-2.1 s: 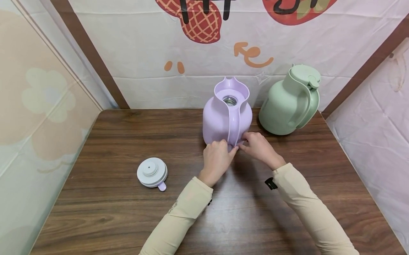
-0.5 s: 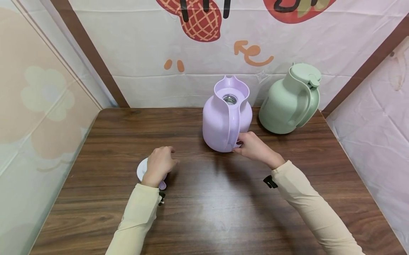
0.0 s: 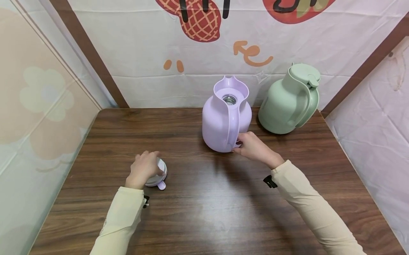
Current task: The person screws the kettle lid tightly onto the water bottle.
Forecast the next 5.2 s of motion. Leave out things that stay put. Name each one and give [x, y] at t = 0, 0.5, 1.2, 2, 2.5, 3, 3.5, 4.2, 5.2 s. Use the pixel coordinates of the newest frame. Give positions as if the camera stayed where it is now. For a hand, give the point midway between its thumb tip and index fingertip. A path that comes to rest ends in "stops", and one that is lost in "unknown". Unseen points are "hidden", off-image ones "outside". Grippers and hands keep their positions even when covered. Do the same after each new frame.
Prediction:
purple and white kettle lid: [154, 173] [154, 173] [155, 169] [162, 154] [166, 145] [171, 138] [175, 125] [184, 112] [188, 104]
left hand: [154, 164] [152, 168] [153, 164] [157, 149] [161, 140] [165, 134] [166, 121] [174, 108] [180, 100]

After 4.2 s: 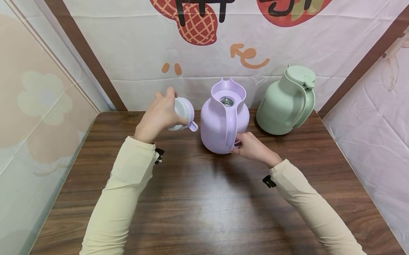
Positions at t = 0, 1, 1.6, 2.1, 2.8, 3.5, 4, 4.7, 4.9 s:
purple and white kettle lid: [181, 114] [186, 106] [186, 103] [186, 101] [191, 93] [206, 84] [221, 83] [232, 82] [233, 80]
left hand: [173, 110] [178, 102] [179, 99] [178, 96] [182, 89] [198, 81] [212, 80] [224, 78] [225, 76]

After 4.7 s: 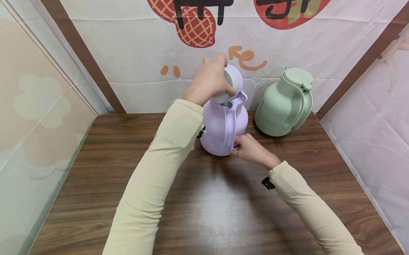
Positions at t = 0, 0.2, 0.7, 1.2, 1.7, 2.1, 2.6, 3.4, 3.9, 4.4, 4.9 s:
purple and white kettle lid: [230, 83] [232, 81] [234, 84] [231, 89] stops
left hand: [222, 80] [223, 78] [226, 79] [223, 86] [223, 86] [223, 87] [224, 84] [226, 84] [222, 86] [218, 88] [216, 89]

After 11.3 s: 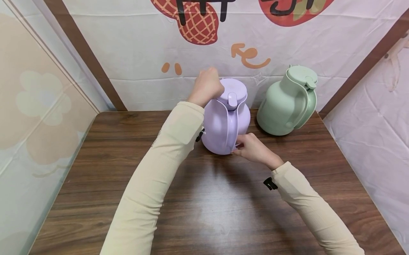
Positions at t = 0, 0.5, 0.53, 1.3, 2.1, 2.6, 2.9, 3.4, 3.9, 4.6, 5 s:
left hand: [209, 85] [206, 86] [206, 87] [206, 86] [217, 94] [224, 91] [223, 92] [222, 91] [228, 89] [220, 91] [225, 91]

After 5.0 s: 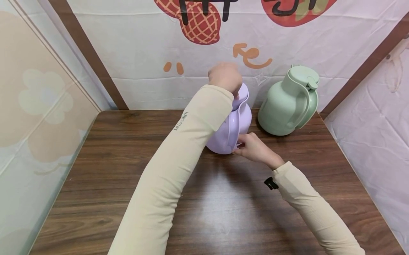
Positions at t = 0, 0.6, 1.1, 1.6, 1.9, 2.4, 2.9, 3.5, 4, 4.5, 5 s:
left hand: [227, 90] [224, 90] [215, 79] [215, 78] [216, 79] [216, 80] [217, 79] [217, 82] [221, 91] [220, 92] [224, 92]

